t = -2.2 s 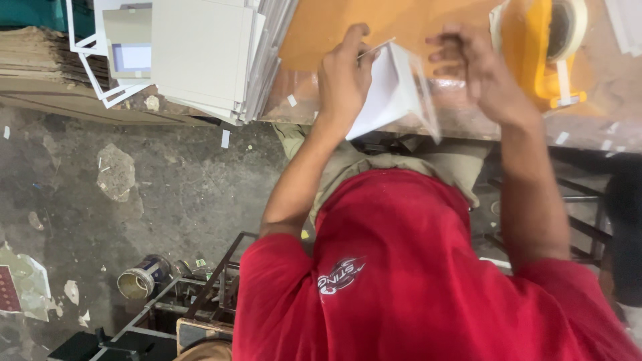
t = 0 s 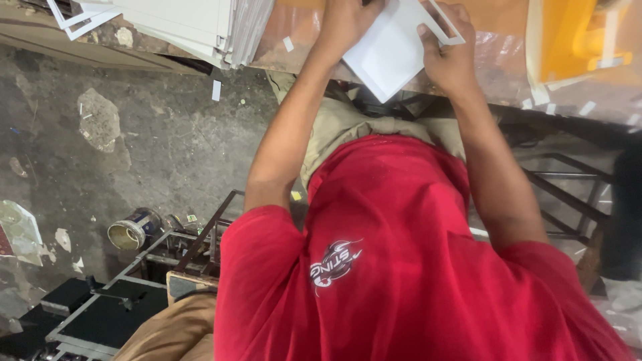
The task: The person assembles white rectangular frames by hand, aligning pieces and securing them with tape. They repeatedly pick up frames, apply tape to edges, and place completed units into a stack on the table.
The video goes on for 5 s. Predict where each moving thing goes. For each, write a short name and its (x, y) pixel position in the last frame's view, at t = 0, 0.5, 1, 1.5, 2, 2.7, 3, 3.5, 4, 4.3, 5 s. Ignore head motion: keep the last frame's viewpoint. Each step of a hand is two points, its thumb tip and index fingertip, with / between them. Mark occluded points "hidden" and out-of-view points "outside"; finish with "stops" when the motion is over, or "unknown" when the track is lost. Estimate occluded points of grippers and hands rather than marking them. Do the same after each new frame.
white cardboard window frame: (396, 45) (390, 45) (392, 47) (400, 38) (393, 37) (410, 52) (431, 96) (445, 117) (439, 124) (443, 123) (439, 133)
small piece of white tape: hidden hidden hidden hidden (612, 53) (521, 90) (520, 92) (504, 107) (493, 114) (494, 112) (482, 119)
left hand: outside outside (377, 6)/outside outside outside (406, 3)/outside (423, 57)/(420, 36) (434, 75)/(441, 62) (435, 90)/(451, 83) (432, 92)/(452, 85) (444, 101)/(460, 105)
right hand: (422, 27)/(425, 1) (421, 28)/(420, 9) (586, 52)/(605, 34) (637, 52)/(641, 42) (618, 65)/outside (529, 95)/(535, 86) (530, 86)/(534, 83) (510, 107)/(539, 33) (499, 116)/(510, 51) (508, 119)/(514, 55) (493, 120)/(495, 62)

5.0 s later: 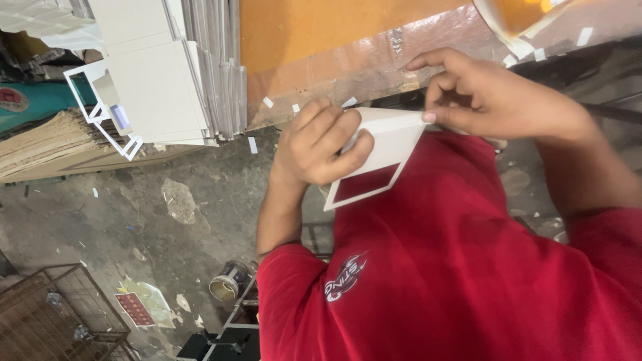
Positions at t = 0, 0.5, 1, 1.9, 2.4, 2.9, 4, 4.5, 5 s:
white cardboard window frame: (376, 150) (382, 149) (381, 66) (374, 69) (380, 68) (382, 77) (387, 80) (385, 90) (384, 90)
left hand: (361, 126)/(364, 131) (364, 130)/(375, 129) (340, 70)/(340, 58) (304, 91)/(335, 21) (357, 37)/(376, 14) (361, 39)/(384, 22) (356, 40)/(365, 24) (349, 36)/(356, 18) (364, 65)/(355, 50)
right hand: (434, 115)/(411, 65) (427, 109)/(433, 55) (411, 28)/(415, 25) (389, 41)/(386, 26) (390, 38)/(383, 24) (399, 56)/(382, 30) (393, 54)/(385, 36) (387, 68)/(381, 49) (388, 69)/(379, 51)

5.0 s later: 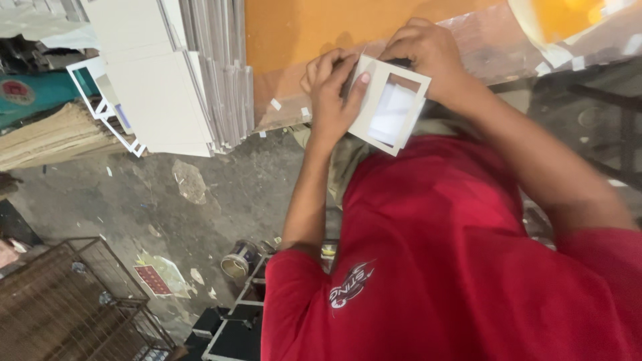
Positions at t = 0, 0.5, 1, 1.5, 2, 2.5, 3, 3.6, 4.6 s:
white cardboard window frame: (387, 104) (388, 104) (390, 105) (382, 109) (383, 109) (378, 113) (366, 69) (365, 64) (362, 62)
left hand: (366, 78)/(356, 60) (361, 77)/(355, 57) (362, 75)/(358, 55) (343, 80)/(339, 60) (353, 76)/(352, 60) (348, 80)/(356, 67) (364, 130)/(317, 55) (383, 105)/(363, 67) (382, 103)/(364, 75)
right hand: (393, 81)/(382, 62) (388, 82)/(385, 62) (387, 84)/(380, 68) (382, 84)/(375, 65) (383, 83)/(377, 67) (381, 84)/(377, 69) (394, 39)/(399, 16) outside/(639, 2) outside

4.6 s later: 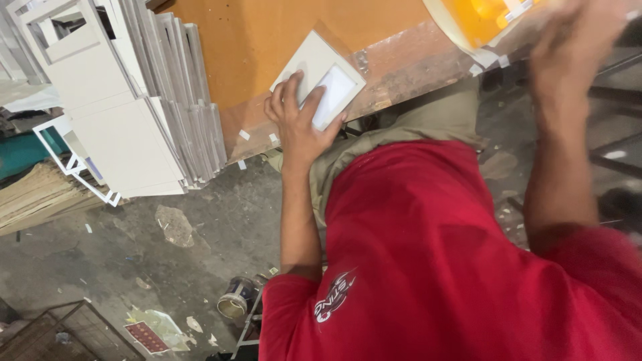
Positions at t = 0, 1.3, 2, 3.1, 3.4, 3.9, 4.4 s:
white cardboard window frame: (319, 80) (294, 58) (304, 58) (307, 52) (306, 54) (308, 47) (297, 61)
small piece of white tape: hidden (352, 83) (348, 51) (344, 55) (341, 56) (346, 56) (339, 69)
left hand: (344, 114)/(323, 92) (317, 99)/(321, 88) (341, 73)/(334, 70) (340, 73)/(335, 71) (342, 79)/(303, 51) (338, 77)/(278, 36) (332, 96)/(259, 57)
right hand: (556, 31)/(573, 18) (358, 79)/(343, 74) (353, 51)/(356, 28) (348, 52)/(362, 30) (343, 51)/(362, 30) (348, 51)/(365, 30) (345, 68)/(346, 52)

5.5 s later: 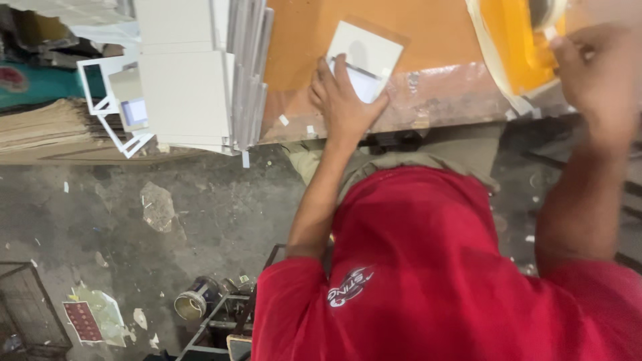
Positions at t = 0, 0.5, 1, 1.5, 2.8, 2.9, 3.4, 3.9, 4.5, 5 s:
white cardboard window frame: (362, 60) (358, 61) (351, 65) (358, 58) (375, 61) (374, 61) (372, 62) (370, 63) (374, 70) (395, 87)
small piece of white tape: hidden hidden hidden (437, 114) (395, 101) (392, 101) (391, 99) (391, 95) (404, 100) hidden
left hand: (384, 93)/(341, 55) (381, 92)/(338, 56) (380, 90)/(335, 56) (361, 104)/(360, 91) (378, 104)/(368, 37) (378, 102)/(366, 38) (378, 103)/(362, 42) (380, 101)/(355, 45) (397, 109)/(341, 53) (409, 129)/(357, 67)
right hand: (562, 51)/(568, 45) (581, 80)/(614, 58) (621, 98)/outside (440, 115)/(450, 111) (397, 94)/(414, 68) (395, 93)/(413, 69) (393, 92)/(412, 73) (392, 86)/(423, 55) (408, 96)/(414, 86) (420, 107)/(444, 92)

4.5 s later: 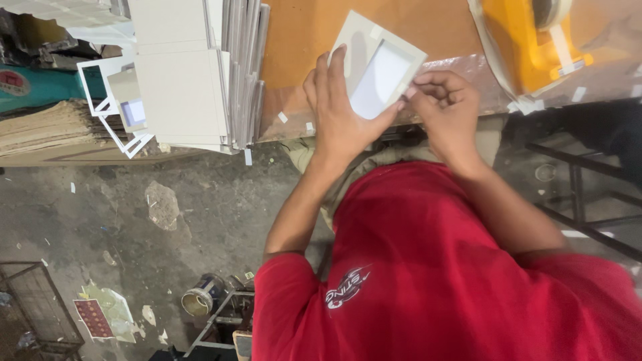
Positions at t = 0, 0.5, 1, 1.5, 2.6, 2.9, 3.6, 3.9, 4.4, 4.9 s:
white cardboard window frame: (375, 65) (396, 83) (349, 60) (364, 53) (361, 51) (368, 44) (364, 48) (363, 49) (363, 47) (357, 51)
small piece of white tape: hidden hidden hidden hidden (623, 69) (573, 117) (388, 72) (384, 71) (389, 71) (383, 73)
left hand: (399, 105)/(341, 48) (411, 126)/(357, 63) (366, 77)/(323, 67) (348, 74)/(320, 57) (364, 85)/(322, 52) (373, 88)/(337, 20) (379, 86)/(332, 34) (380, 83)/(337, 33) (378, 84)/(333, 32) (376, 86)/(324, 35)
right hand: (410, 91)/(417, 81) (422, 103)/(447, 86) (420, 80)/(437, 66) (577, 63)/(578, 62) (623, 84)/(617, 85) (574, 125)/(569, 127) (391, 72)/(388, 85) (385, 69)/(385, 83) (392, 66)/(394, 88) (386, 71)/(383, 73)

